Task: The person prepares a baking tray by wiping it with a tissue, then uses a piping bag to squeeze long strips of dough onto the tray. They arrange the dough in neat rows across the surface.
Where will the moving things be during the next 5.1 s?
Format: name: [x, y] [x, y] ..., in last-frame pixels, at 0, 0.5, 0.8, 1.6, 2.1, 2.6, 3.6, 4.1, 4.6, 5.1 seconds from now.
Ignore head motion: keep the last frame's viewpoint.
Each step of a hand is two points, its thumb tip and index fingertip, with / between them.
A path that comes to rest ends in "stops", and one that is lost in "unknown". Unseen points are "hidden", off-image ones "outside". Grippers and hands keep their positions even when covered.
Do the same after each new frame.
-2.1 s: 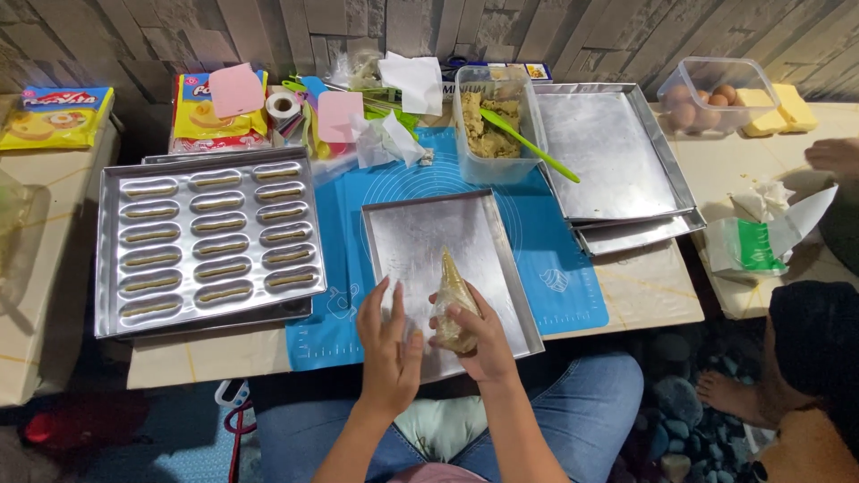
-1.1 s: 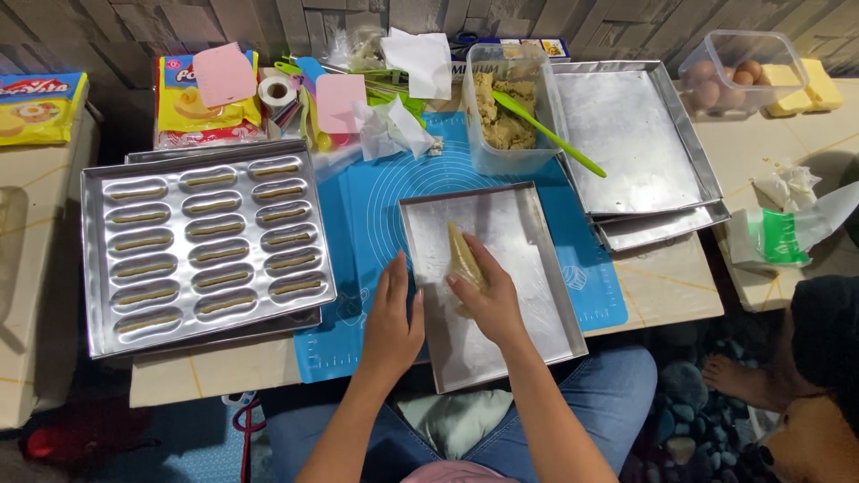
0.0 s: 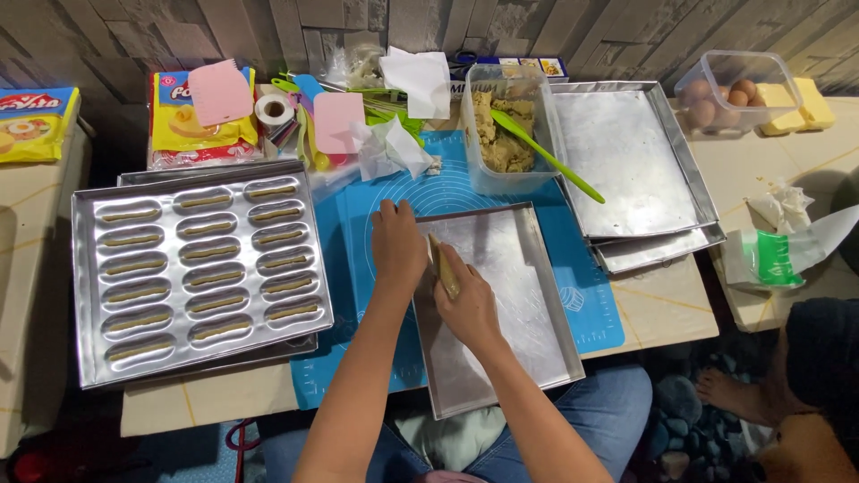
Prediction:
dough-filled piping bag: [447, 274] [435, 269] [429, 265] stops
right hand: [437, 284]/[441, 244] [424, 276]/[430, 242] [418, 273]/[425, 239] [419, 271]/[425, 240] [419, 271]/[424, 242] [419, 272]/[424, 243] [421, 272]/[424, 246] [422, 275]/[424, 250] stops

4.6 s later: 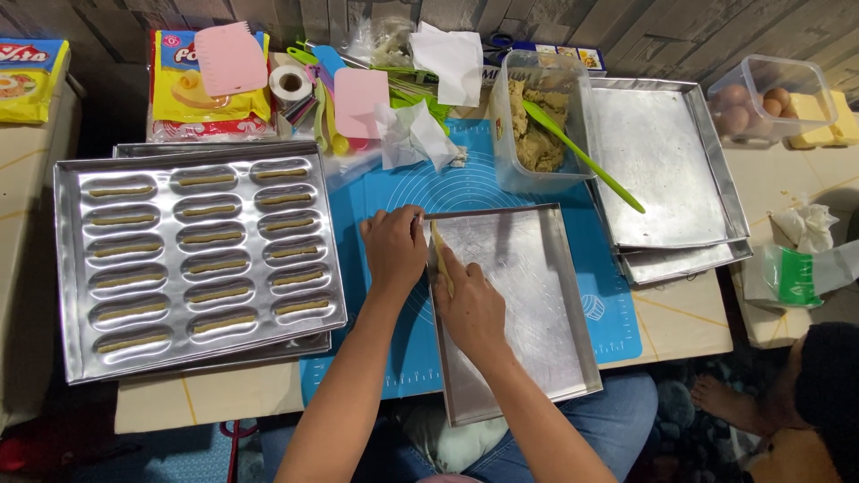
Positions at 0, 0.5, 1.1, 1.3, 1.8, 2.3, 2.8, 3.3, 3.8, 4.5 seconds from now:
dough-filled piping bag: [444, 268] [444, 269] [444, 269] [444, 269] [445, 270] [451, 276] [459, 266] [483, 275] [497, 286] [473, 253]
right hand: [441, 278]/[444, 251] [442, 281]/[445, 254] [445, 285]/[447, 256] [445, 285]/[446, 258] [446, 288]/[446, 260] [451, 286]/[446, 262] [453, 274]/[447, 257] [466, 277]/[468, 243] [480, 299]/[488, 263] [462, 254]/[476, 263]

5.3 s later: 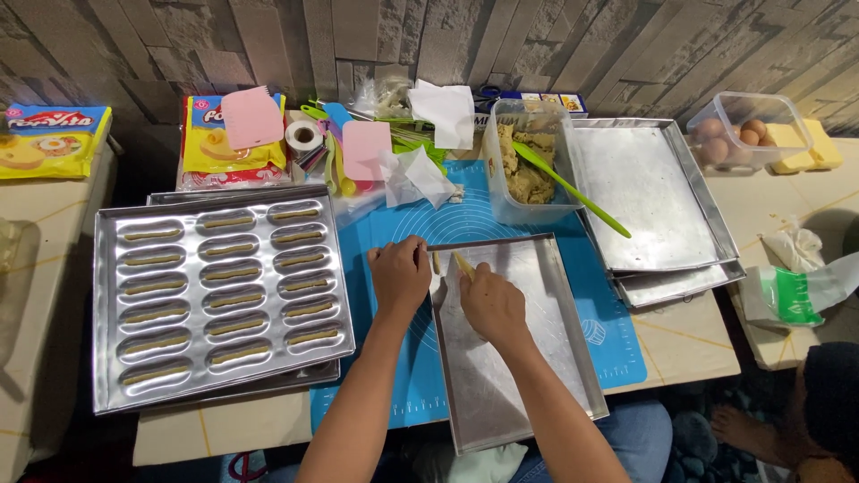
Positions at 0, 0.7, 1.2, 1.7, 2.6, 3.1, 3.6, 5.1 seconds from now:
dough-filled piping bag: [468, 272] [462, 273] [462, 273] [461, 273] [460, 275] [462, 281] [463, 282] [493, 295]
right hand: [462, 276]/[474, 288] [455, 273]/[467, 291] [455, 274]/[467, 290] [458, 278]/[467, 292] [458, 283]/[469, 296] [462, 285]/[469, 300] [460, 286]/[468, 301] [467, 298]/[487, 285]

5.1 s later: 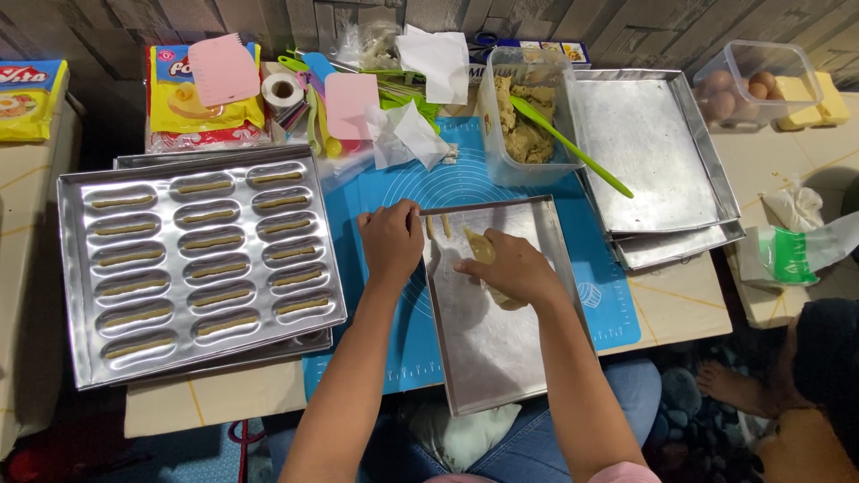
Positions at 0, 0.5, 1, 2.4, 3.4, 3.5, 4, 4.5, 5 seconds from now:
dough-filled piping bag: [489, 259] [491, 245] [477, 232] [471, 227] [471, 232] [472, 232] [472, 235] stops
right hand: [462, 263]/[482, 248] [481, 247]/[491, 247] [465, 236]/[483, 246] [464, 232]/[480, 244] [467, 239]/[483, 251] [465, 240]/[482, 252] [467, 243]/[484, 254] stops

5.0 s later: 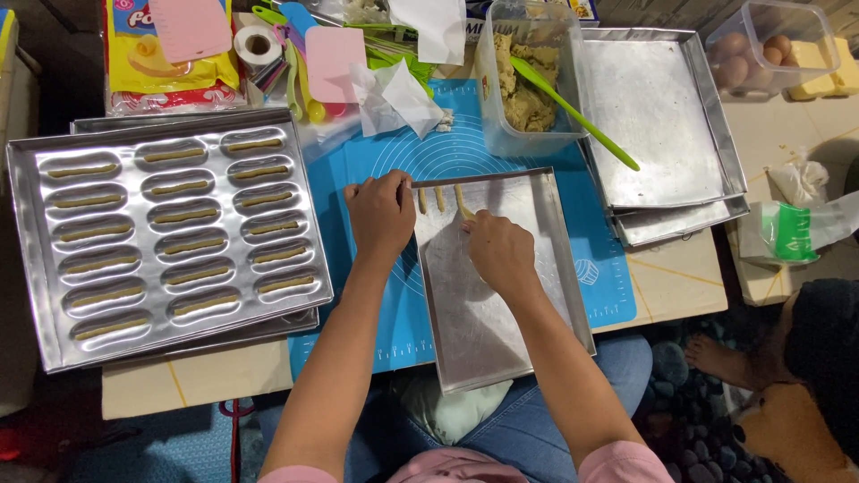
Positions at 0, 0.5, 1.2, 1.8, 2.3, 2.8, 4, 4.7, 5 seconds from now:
dough-filled piping bag: [467, 215] [492, 233] [517, 262] [519, 258] [518, 260] [518, 255] [496, 204] [490, 202] [489, 201]
left hand: [403, 180]/[409, 186] [402, 181]/[409, 187] [398, 174]/[409, 180] [404, 168]/[409, 181] [418, 154]/[417, 171] [439, 159]/[439, 169] [434, 153]/[431, 171] stops
right hand: [463, 224]/[479, 235] [485, 223]/[494, 234] [495, 277]/[524, 253] [492, 274]/[527, 253] [502, 271]/[526, 249] [507, 266]/[523, 247] [488, 210]/[500, 221] stops

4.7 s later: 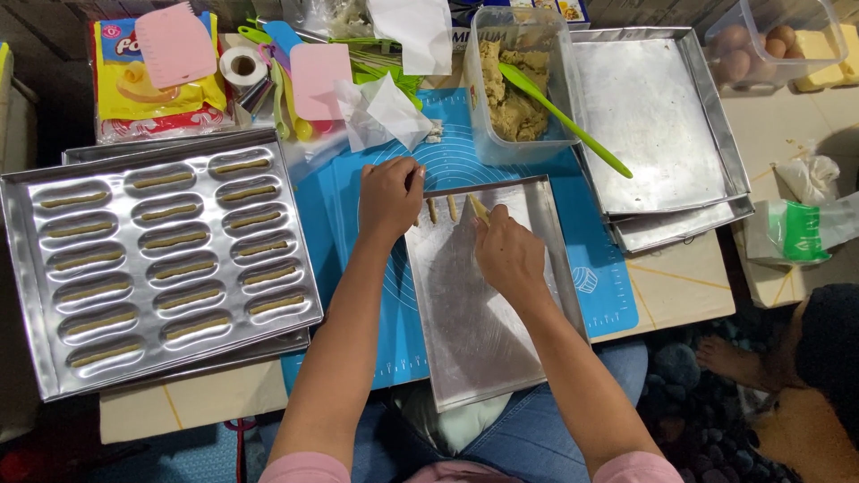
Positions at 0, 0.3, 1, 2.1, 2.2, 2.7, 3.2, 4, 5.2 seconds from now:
dough-filled piping bag: [481, 213] [480, 213] [479, 216] [481, 219] [481, 220] [481, 223] [481, 227] [482, 230] [511, 225]
right hand: [473, 220]/[490, 231] [472, 220]/[487, 231] [474, 223]/[488, 234] [475, 228]/[489, 240] [476, 229]/[489, 241] [477, 232]/[490, 245] [479, 236]/[491, 250] [478, 239]/[491, 250] [508, 240]/[517, 226]

